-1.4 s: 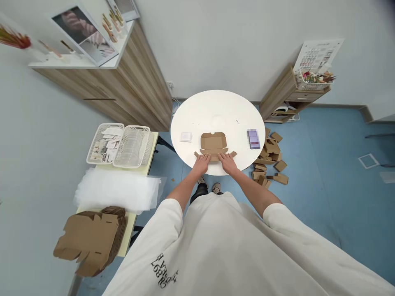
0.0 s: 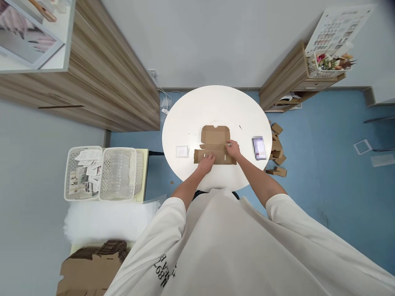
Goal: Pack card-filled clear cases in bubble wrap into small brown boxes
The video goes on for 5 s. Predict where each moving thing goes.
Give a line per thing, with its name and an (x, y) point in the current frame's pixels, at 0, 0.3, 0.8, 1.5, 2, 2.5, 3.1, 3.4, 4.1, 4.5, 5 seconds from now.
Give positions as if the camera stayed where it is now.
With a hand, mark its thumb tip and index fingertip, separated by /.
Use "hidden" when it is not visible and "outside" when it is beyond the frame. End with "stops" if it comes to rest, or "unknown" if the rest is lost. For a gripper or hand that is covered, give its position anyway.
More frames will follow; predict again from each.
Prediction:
left hand: (210, 164)/(215, 157) (210, 165)/(217, 155) (209, 165)/(215, 157) (202, 166)/(207, 155) (200, 162)/(200, 154) (208, 167)/(210, 156) (205, 164)/(207, 163) (204, 163)/(206, 162) (206, 165)/(209, 149) stops
right hand: (228, 145)/(227, 143) (230, 144)/(226, 142) (226, 153)/(225, 147) (218, 164)/(220, 148) (219, 165)/(220, 149) (220, 165)/(220, 148) (219, 164)/(220, 148) (220, 164)/(220, 148) (219, 164)/(220, 149) (235, 166)/(238, 155) (230, 161)/(229, 153)

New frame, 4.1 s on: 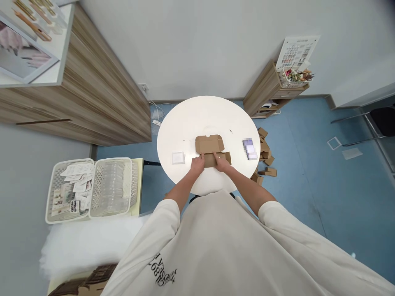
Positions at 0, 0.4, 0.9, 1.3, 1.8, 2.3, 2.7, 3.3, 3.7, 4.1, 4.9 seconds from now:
white bubble-wrapped case: (178, 158) (178, 158) (178, 158) (178, 158) (178, 158) (178, 158) (178, 158) (179, 158) (179, 158) (197, 153) (211, 159)
left hand: (203, 169)/(204, 153) (202, 169)/(204, 154) (202, 170)/(204, 154) (202, 170)/(204, 154) (202, 170)/(204, 154) (202, 170)/(204, 154) (202, 170)/(205, 154) (181, 158)/(177, 155) (180, 160)/(175, 159) (194, 156)/(193, 154) (205, 157)/(203, 156)
right hand: (215, 167)/(215, 152) (230, 167)/(232, 157) (225, 163)/(224, 156) (220, 162)/(222, 152) (221, 161)/(222, 162) (221, 161)/(221, 161) (217, 167)/(217, 152) stops

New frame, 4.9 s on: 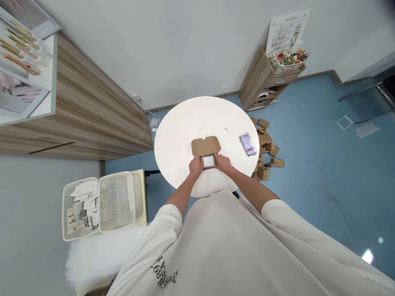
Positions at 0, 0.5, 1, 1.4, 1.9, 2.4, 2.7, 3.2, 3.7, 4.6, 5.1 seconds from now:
brown cardboard mailer box: (207, 151) (206, 152) (206, 153) (205, 155) (204, 158) (204, 163) (204, 162) (204, 161) (205, 158) stops
left hand: (201, 160)/(200, 159) (194, 152)/(192, 151) (189, 146)/(195, 152) (186, 147)/(195, 151) (190, 152)/(195, 155) (197, 174)/(201, 168) (196, 177)/(200, 169) (197, 174)/(198, 160) (195, 164)/(195, 156) stops
right hand: (215, 167)/(214, 153) (217, 151)/(221, 145) (221, 143)/(216, 148) (223, 144)/(216, 145) (218, 148)/(213, 151) (215, 171)/(212, 165) (217, 172)/(213, 167) (216, 170)/(213, 161) (216, 159)/(214, 153) (216, 156)/(214, 151) (216, 156)/(213, 150)

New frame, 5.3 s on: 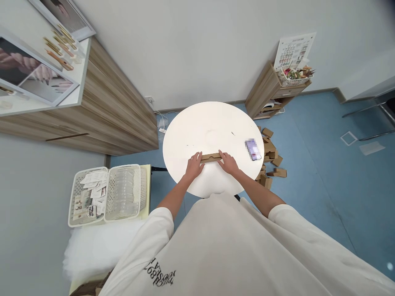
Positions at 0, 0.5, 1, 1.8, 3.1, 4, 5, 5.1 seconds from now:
brown cardboard mailer box: (211, 157) (211, 157) (210, 157) (210, 160) (284, 146) (298, 143) hidden hidden
left hand: (204, 164)/(203, 154) (202, 169)/(202, 155) (202, 168)/(204, 160) (205, 169)/(204, 162) (275, 152)/(275, 147) (282, 150)/(283, 145) (222, 172)/(220, 163) (213, 176)/(212, 168)
right hand: (219, 161)/(219, 151) (217, 165)/(220, 152) (218, 165)/(218, 157) (218, 169)/(218, 162) (290, 156)/(289, 150) unknown

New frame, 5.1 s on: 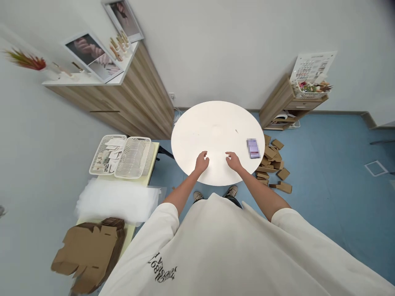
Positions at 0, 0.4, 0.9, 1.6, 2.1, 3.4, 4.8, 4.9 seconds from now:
clear hinged plastic case: hidden hidden hidden hidden (133, 172) (170, 149) (217, 158) (217, 157)
left hand: (207, 159)/(208, 152) (188, 162)/(188, 156) (178, 168)/(178, 163) (132, 178)/(134, 170) (130, 179)/(134, 172) (168, 158)/(169, 149) (214, 164)/(213, 158) (214, 164)/(213, 158)
right hand: (227, 158)/(225, 153) (207, 159)/(204, 155) (192, 159)/(188, 156) (144, 165)/(143, 163) (137, 169)/(138, 171) (176, 149)/(177, 148) (224, 162)/(221, 158) (224, 162)/(221, 158)

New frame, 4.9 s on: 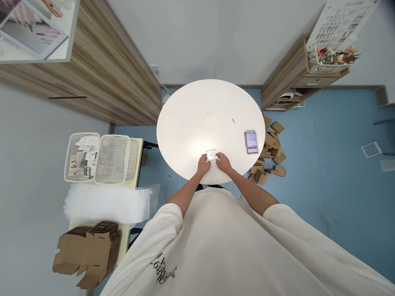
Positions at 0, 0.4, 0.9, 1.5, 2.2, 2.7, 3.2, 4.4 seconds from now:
clear hinged plastic case: (211, 155) (208, 154) (207, 154) (206, 153) (205, 152) (204, 150) (207, 149) (189, 154)
left hand: (208, 163)/(207, 156) (205, 156)/(204, 152) (204, 154)/(204, 152) (203, 158)/(203, 153) (204, 157)/(202, 152) (202, 160)/(202, 155) (205, 161)/(206, 155) (119, 172)/(120, 167)
right hand: (219, 161)/(216, 156) (215, 155)/(213, 154) (213, 153)/(211, 157) (215, 157)/(212, 157) (213, 151)/(211, 151) (216, 153)/(212, 148) (215, 158)/(212, 154) (134, 163)/(130, 163)

